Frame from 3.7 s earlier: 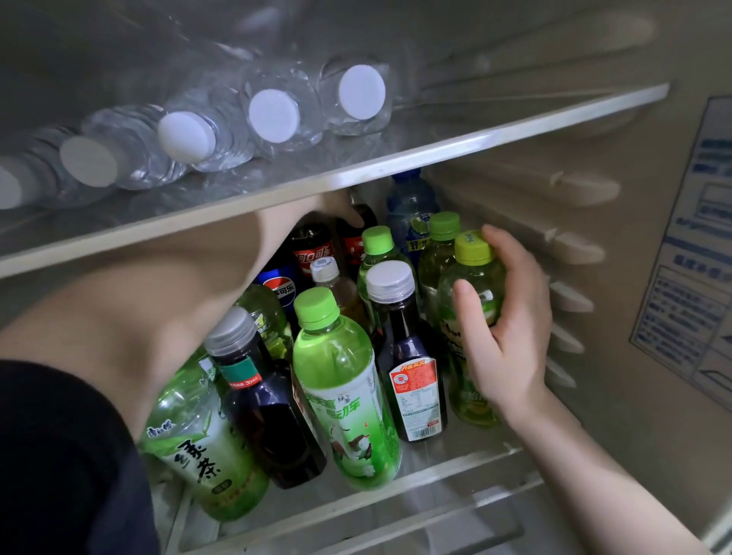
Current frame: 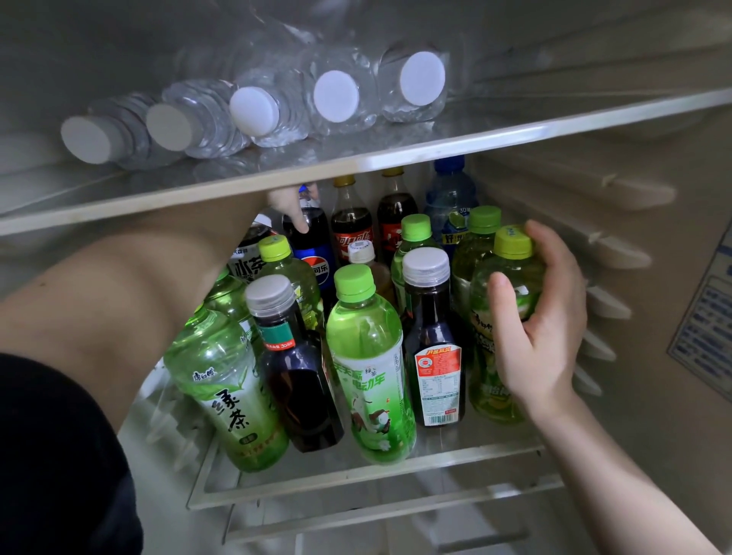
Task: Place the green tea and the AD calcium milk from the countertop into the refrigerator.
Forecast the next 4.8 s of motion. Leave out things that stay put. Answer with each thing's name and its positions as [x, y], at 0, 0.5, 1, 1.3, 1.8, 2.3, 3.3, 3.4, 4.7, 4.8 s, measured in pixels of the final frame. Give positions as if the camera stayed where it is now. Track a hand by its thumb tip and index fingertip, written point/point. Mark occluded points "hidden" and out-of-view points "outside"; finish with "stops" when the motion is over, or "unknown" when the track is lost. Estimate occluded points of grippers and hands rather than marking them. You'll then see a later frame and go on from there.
green tea bottle with yellow-green cap and pale green label: [226, 389] [226, 389] [226, 389] [226, 389] [226, 389] [231, 397] [292, 418] [334, 448] [543, 245] [530, 226]
iced green tea bottle with yellow-green label: [499, 328] [496, 327] [498, 327] [519, 337] [499, 335] [502, 333] [507, 337] stops
right hand: [507, 273]/[533, 226] [508, 271]/[532, 226] [509, 274]/[530, 224] [542, 294]/[568, 240] [507, 284]/[520, 227] [507, 284]/[526, 227] [374, 359]/[367, 294] [359, 408]/[379, 328] [698, 275]/outside [656, 248]/[698, 241]

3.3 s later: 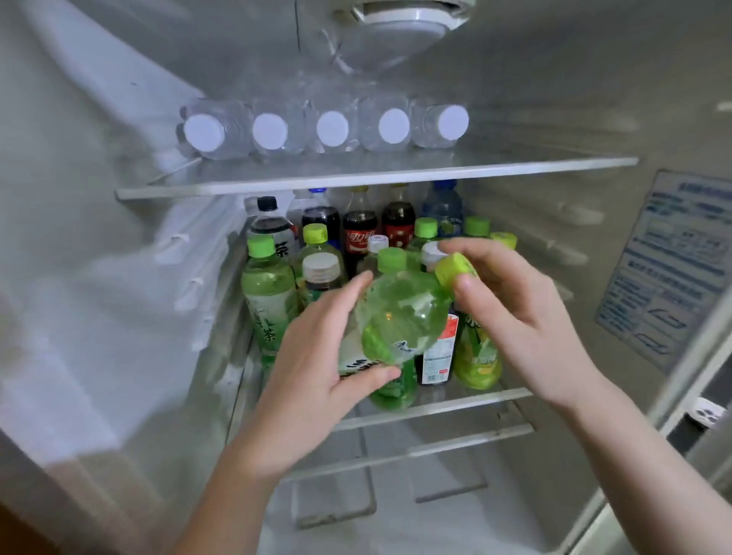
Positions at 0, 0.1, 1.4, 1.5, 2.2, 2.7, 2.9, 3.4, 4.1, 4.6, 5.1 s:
green tea bottle with yellow-green cap and pale green label: [391, 320] [415, 339] [540, 229] [532, 219] [474, 199] [456, 201] [458, 202] [461, 216] [454, 227] [456, 231] [465, 227]
left hand: [408, 369]/[378, 267] [432, 389]/[422, 283] [420, 282]/[409, 265] [423, 282]/[413, 265] [451, 279]/[444, 226] [449, 283]/[443, 232] [450, 280]/[445, 235] [447, 284]/[441, 237] [449, 279]/[445, 242] [456, 281]/[447, 244] [467, 242]/[457, 234]
right hand: [452, 279]/[433, 252] [438, 310]/[441, 272] [612, 249]/[630, 245] [593, 237]/[614, 235] [512, 169]/[526, 167] [499, 167]/[511, 163] [507, 169]/[523, 162] [450, 179]/[463, 164] [441, 219]/[458, 196] [451, 214]/[462, 191] [481, 195]/[480, 199]

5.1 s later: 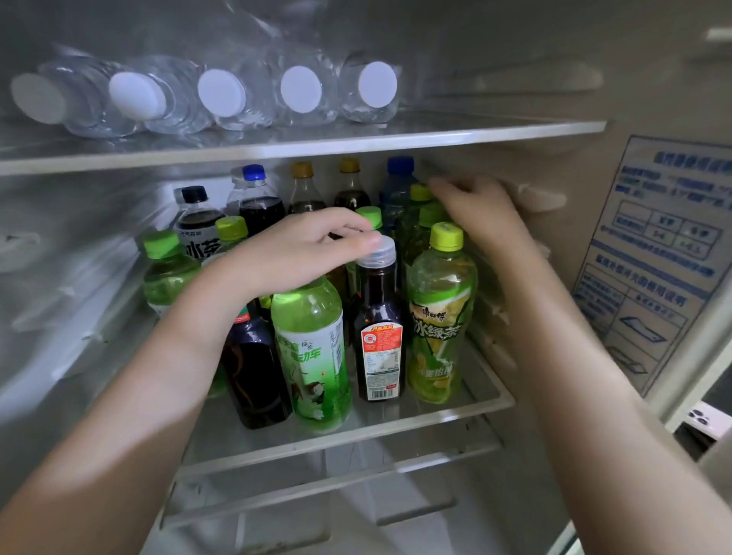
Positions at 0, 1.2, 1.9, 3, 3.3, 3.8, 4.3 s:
left hand: [390, 237]/[388, 227] [371, 211]/[358, 207] [358, 242]/[368, 212] [370, 218]/[375, 202] [363, 213]/[359, 185] [325, 264]/[329, 251] [340, 230]/[344, 220]
right hand: [426, 180]/[429, 185] [433, 244]/[442, 214] [438, 245]/[445, 215] stops

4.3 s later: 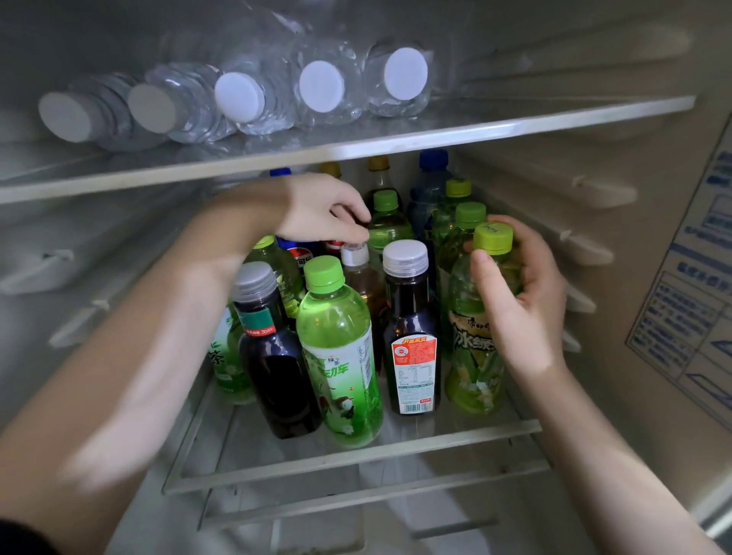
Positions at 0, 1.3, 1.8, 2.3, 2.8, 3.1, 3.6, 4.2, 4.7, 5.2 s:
iced green tea bottle with yellow-green label: [480, 323] [477, 325] [477, 324] [478, 324] [476, 322] [474, 320] [476, 321] [506, 328] [514, 331] [520, 330]
green tea bottle with green cap and white label: [229, 347] [219, 326] [246, 260] [309, 253] [334, 246] stops
green tea bottle with green cap and white label: [456, 252] [456, 252] [456, 252] [456, 252] [456, 252] [456, 252] [456, 252] [456, 252] [456, 252] [470, 285]
left hand: [367, 234]/[372, 223] [228, 290]/[210, 232] [260, 241]/[260, 220] [315, 229]/[314, 218] [345, 220]/[334, 194] [345, 219]/[331, 194] [347, 220]/[336, 194] [359, 191]/[364, 168] [464, 219]/[471, 172] [482, 233]/[484, 219]
right hand: [479, 252]/[486, 218] [481, 250]/[490, 217] [480, 251]/[490, 215] [481, 250]/[489, 216] [480, 251]/[490, 216] [479, 252]/[488, 219] [479, 253]/[489, 217] [511, 253]/[520, 217] [521, 255]/[538, 220] [521, 269]/[545, 229]

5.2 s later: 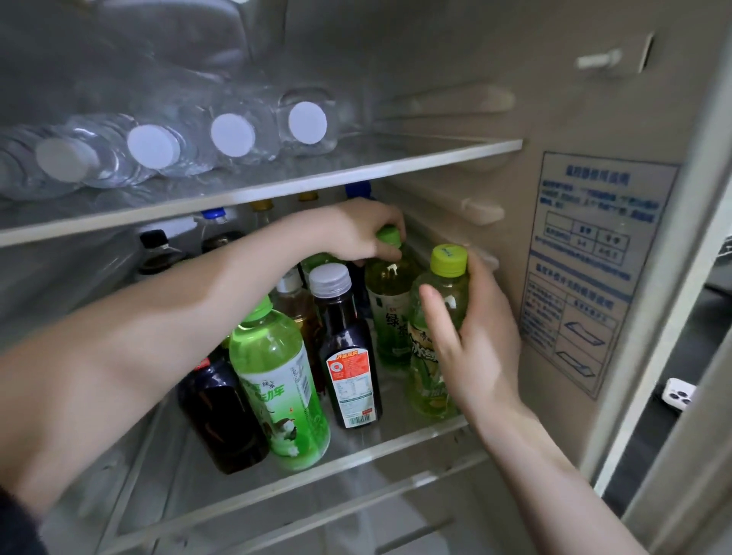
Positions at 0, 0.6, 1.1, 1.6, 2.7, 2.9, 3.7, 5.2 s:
iced green tea bottle with yellow-green label: [436, 334] [444, 322] [438, 320] [409, 292] [366, 304] stops
green tea bottle with green cap and white label: [392, 300] [346, 277] [271, 343] [162, 438] [5, 504] [54, 478] [135, 371] [124, 343]
bright green bottle with coconut picture label: [278, 386] [278, 386] [278, 386] [278, 386] [278, 386] [278, 386] [275, 380] [300, 396]
left hand: [401, 253]/[402, 241] [380, 256]/[370, 224] unknown
right hand: [424, 282]/[444, 247] [414, 342]/[488, 286] [416, 342]/[472, 278] [391, 313]/[437, 255] [265, 400]/[269, 371] [258, 385]/[271, 337] [244, 366]/[274, 293] [277, 395]/[341, 318]

